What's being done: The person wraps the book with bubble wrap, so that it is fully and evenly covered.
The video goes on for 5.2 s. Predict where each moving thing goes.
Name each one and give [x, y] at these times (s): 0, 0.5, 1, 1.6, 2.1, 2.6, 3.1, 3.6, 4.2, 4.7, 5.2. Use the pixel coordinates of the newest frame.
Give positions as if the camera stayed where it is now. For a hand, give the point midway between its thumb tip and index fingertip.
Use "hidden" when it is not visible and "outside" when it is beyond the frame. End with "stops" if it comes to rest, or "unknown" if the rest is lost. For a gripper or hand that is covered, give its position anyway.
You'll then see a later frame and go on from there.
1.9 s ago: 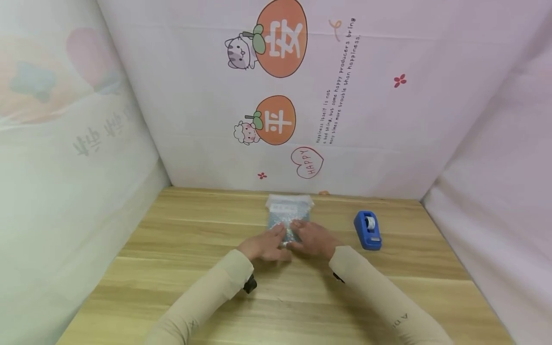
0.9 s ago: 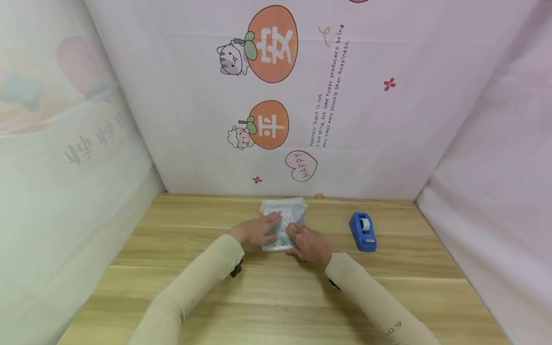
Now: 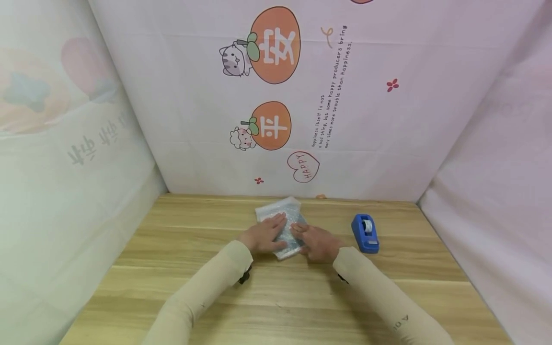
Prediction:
right hand: [300, 240] [301, 240] [302, 240] [302, 236] [307, 232] [324, 227] [356, 229] [375, 236] [382, 238] [379, 242] [379, 243]

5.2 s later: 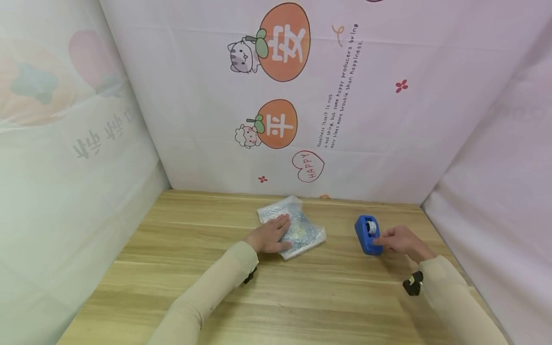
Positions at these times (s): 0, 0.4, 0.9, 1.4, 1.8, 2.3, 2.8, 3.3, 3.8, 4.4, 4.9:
strip of clear tape: hidden hidden hidden hidden hidden hidden hidden [378, 238] [378, 243] [379, 250] [379, 253]

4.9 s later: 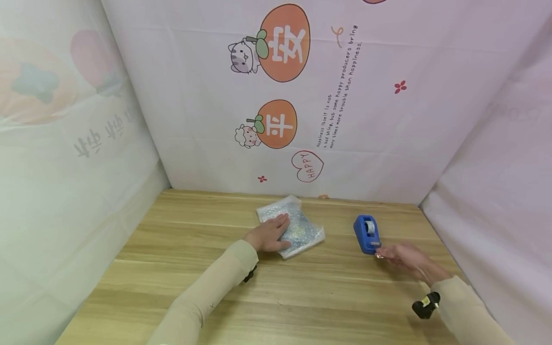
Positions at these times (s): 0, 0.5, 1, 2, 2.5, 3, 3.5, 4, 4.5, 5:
strip of clear tape: [378, 253] [377, 254] [377, 255] [376, 256] [379, 257] [374, 263] [351, 259] [322, 243] [303, 236] [297, 229]
right hand: [384, 253] [384, 260] [384, 259] [383, 258] [384, 260] [382, 264] [357, 258] [331, 248] [311, 235] [306, 229]

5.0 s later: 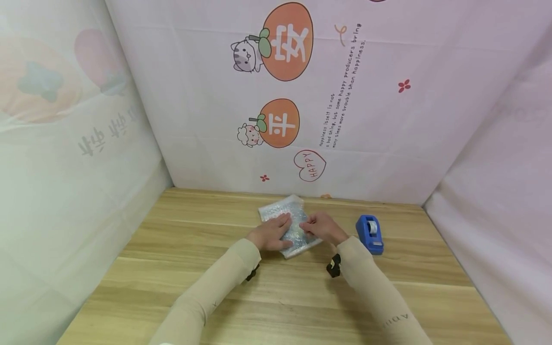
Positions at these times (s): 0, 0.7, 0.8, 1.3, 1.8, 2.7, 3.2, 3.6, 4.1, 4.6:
right hand: [308, 228] [306, 232] [307, 232] [305, 230] [304, 230] [308, 230] [309, 233] [308, 235] [309, 239] [310, 245]

